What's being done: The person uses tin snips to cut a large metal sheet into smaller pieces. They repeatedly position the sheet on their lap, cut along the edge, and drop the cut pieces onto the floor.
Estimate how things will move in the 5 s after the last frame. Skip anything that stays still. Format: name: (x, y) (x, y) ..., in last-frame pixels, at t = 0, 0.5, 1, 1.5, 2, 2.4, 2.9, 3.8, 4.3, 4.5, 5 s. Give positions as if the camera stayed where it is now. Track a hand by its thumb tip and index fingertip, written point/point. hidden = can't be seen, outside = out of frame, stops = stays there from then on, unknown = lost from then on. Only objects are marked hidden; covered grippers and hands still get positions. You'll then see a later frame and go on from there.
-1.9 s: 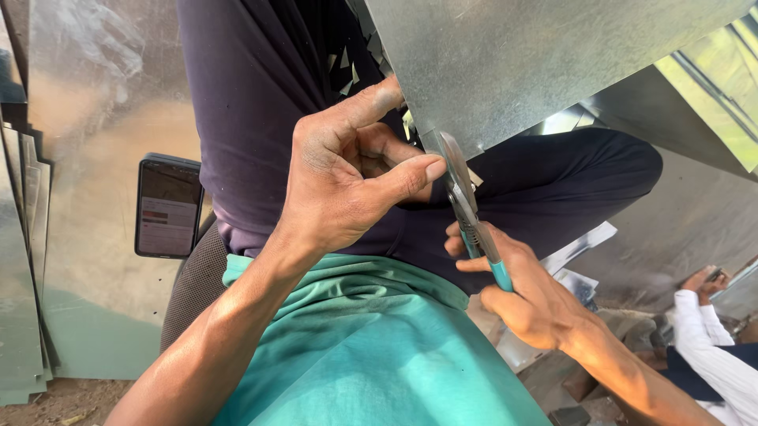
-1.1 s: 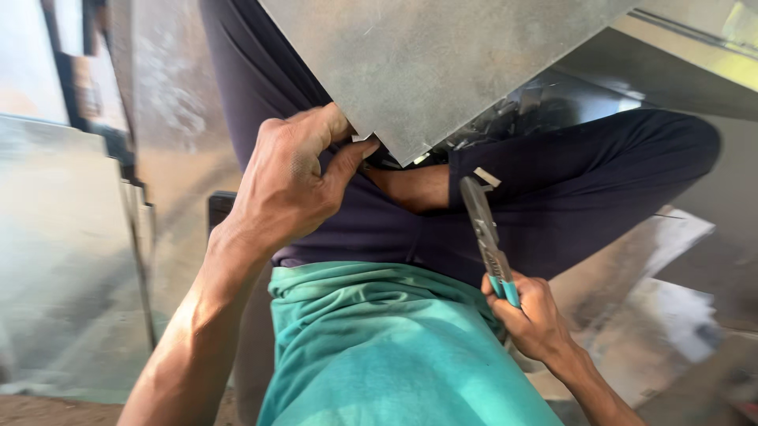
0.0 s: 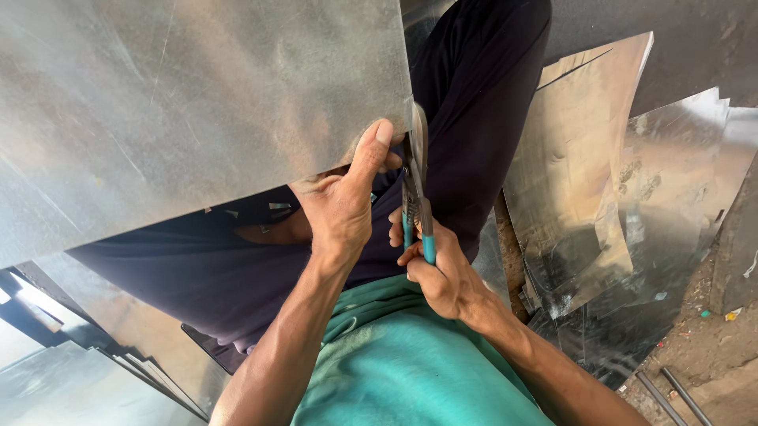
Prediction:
teal-handled tin snips: (417, 189) (427, 179) (470, 188) (433, 170) (392, 183) (379, 200) (390, 219) (354, 213) (410, 218) (415, 206) (412, 194)
plain galvanized metal sheet: (195, 101) (178, 89) (170, 89) (168, 173) outside (131, 402) stops
plain galvanized metal sheet: hidden hidden hidden hidden outside outside outside (323, 50) (206, 156) (226, 155) (228, 157)
left hand: (381, 134)/(381, 129) (367, 136)/(361, 124) (393, 141)/(385, 137) (35, 342)/(47, 322) (170, 402)/(173, 395) outside (171, 215)/(144, 177) (127, 152)/(184, 201) (324, 171)/(297, 148) (351, 170)/(347, 147) (338, 173)/(332, 154)
right hand: (412, 268)/(392, 229) (440, 221)/(442, 217) (462, 242)/(454, 241) (449, 231)/(436, 221) (433, 233)/(421, 224) (419, 248)/(406, 240) (415, 274)/(409, 272) (391, 268)/(388, 272) (426, 298)/(391, 244) (419, 296)/(389, 234) (408, 257)/(406, 257)

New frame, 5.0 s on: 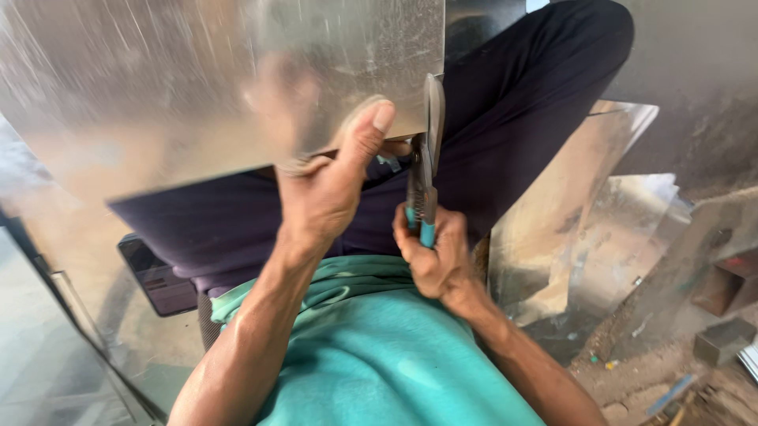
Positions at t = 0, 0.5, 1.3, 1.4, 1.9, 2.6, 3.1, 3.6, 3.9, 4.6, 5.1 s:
teal-handled tin snips: (425, 166) (461, 185) (434, 166) (437, 163) (376, 206) (392, 173) (414, 210) (344, 203) (365, 189) (454, 193) (422, 192)
plain galvanized metal sheet: (231, 80) (174, 68) (249, 64) (252, 66) (242, 61) (301, 37) (291, 59) (405, 38) (418, 34) outside outside
left hand: (372, 115)/(365, 95) (394, 114)/(375, 117) (412, 103)/(406, 82) (410, 103)/(405, 86) (164, 183)/(130, 147) (255, 200)/(227, 148) (69, 153)/(57, 141) (236, 180)/(210, 164) (250, 182)/(223, 168) (186, 38)/(214, 7) (112, 95)/(128, 66)
right hand: (408, 230)/(404, 231) (447, 249)/(442, 251) (417, 246)/(407, 243) (420, 243)/(406, 238) (428, 274)/(388, 241) (443, 227)/(435, 218) (450, 284)/(426, 255) (387, 276)/(368, 253) (413, 244)/(411, 248) (468, 253)/(466, 256) (455, 237)/(437, 224)

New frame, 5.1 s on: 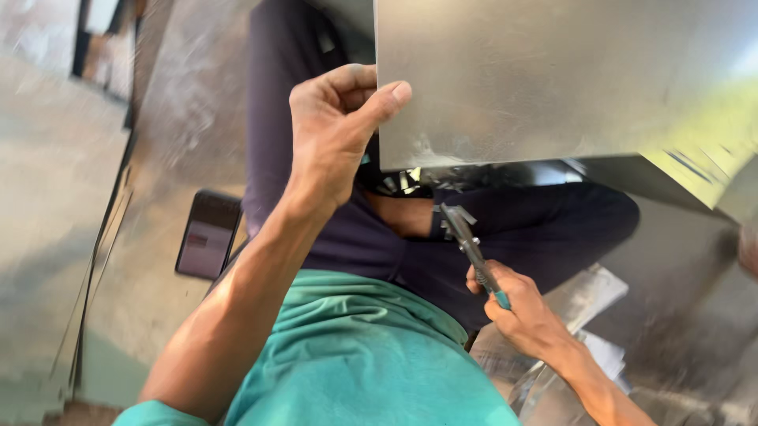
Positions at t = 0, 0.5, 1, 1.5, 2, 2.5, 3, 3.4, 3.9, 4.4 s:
teal-handled tin snips: (475, 257) (449, 204) (494, 237) (483, 289) (472, 237) (473, 231) (490, 257) (494, 254) (480, 263) (472, 237)
plain galvanized metal sheet: (551, 77) (475, 64) (502, 74) (556, 133) (541, 128) (547, 137) (538, 110) (501, 112) (522, 127) (507, 110)
left hand: (411, 84)/(409, 71) (356, 158)/(340, 143) (361, 74)/(361, 74) (545, 153)/(546, 170) (433, 166)/(438, 157) (473, 50)/(435, 105) (595, 167)/(589, 158) (564, 180)/(556, 171) (456, 188)/(443, 123) (440, 190)/(432, 133)
right hand: (489, 303)/(474, 287) (494, 257)/(464, 228) (530, 273)/(528, 274) (483, 337)/(476, 339) (482, 298)/(470, 281) (495, 284)/(486, 282) (461, 309)/(451, 292) (468, 298)/(456, 292) (491, 338)/(463, 286) (487, 304)/(466, 272)

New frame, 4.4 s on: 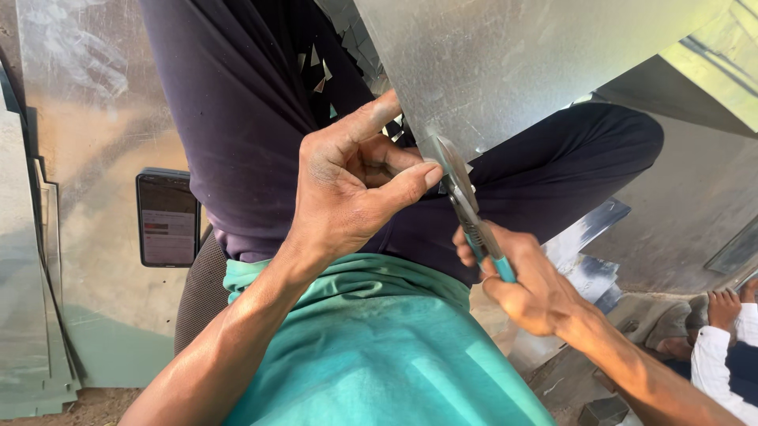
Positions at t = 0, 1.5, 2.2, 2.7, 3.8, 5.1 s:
teal-handled tin snips: (468, 207) (495, 193) (485, 209) (474, 197) (481, 200) (432, 179)
plain galvanized metal sheet: (515, 59) outside outside outside outside outside
left hand: (428, 172)/(410, 94) (581, 129)/(574, 119) outside outside outside (388, 101)/(376, 41)
right hand: (491, 284)/(463, 247) (456, 244)/(451, 233) (469, 262)/(462, 255) (471, 249)/(461, 237) (472, 240)/(464, 233) (434, 257)/(418, 222)

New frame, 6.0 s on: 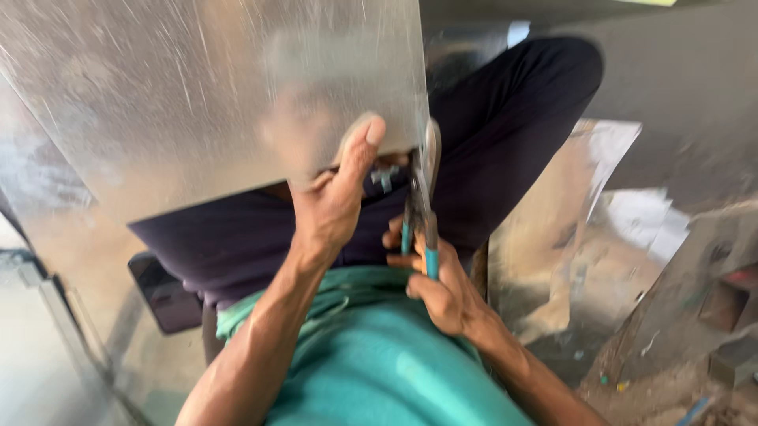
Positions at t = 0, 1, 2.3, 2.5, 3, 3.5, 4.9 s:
teal-handled tin snips: (423, 204) (432, 204) (435, 206) (416, 228) (321, 195) (437, 193) (443, 223)
metal sheet with white label: (225, 92) (159, 84) (304, 80) (259, 65) (303, 9) (317, 46) outside
left hand: (369, 131)/(364, 109) (369, 111)/(365, 131) (387, 125)/(379, 114) (174, 161)/(165, 132) (202, 198)/(139, 137) (314, 192)/(316, 160) (383, 80)/(388, 83)
right hand: (419, 290)/(396, 229) (438, 254)/(435, 253) (425, 280)/(403, 262) (450, 291)/(416, 261) (374, 262)/(344, 234) (467, 253)/(449, 237) (471, 273)/(467, 267)

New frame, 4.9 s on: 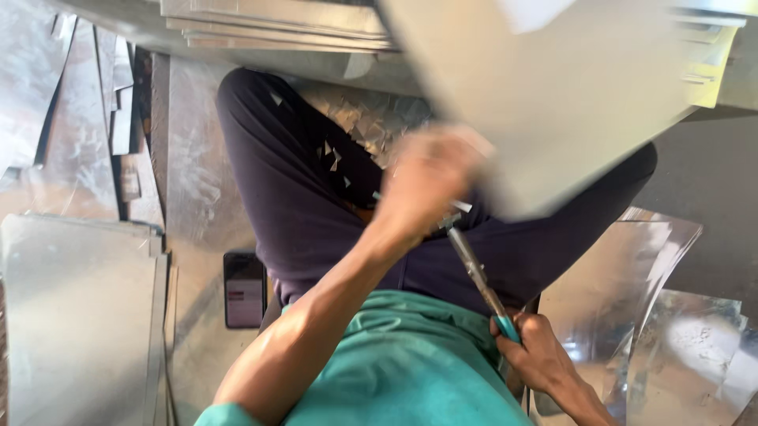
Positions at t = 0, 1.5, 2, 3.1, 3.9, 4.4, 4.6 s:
teal-handled tin snips: (481, 282) (462, 194) (521, 278) (460, 227) (491, 238) (478, 236) (482, 278)
metal sheet with white label: (545, 95) (424, 62) (413, 99) (459, 120) (416, 103) (410, 113) (408, 125)
left hand: (473, 140)/(472, 146) (330, 183)/(305, 179) (343, 120)/(371, 154) (379, 171)/(379, 171) (497, 151)/(493, 147) (498, 153)/(495, 145) (449, 144)/(447, 142)
right hand: (501, 335)/(497, 329) (516, 212)/(510, 215) (522, 329)/(517, 329) (483, 273)/(473, 270) (464, 301)/(452, 281) (447, 292)/(436, 281) (468, 338)/(452, 309)

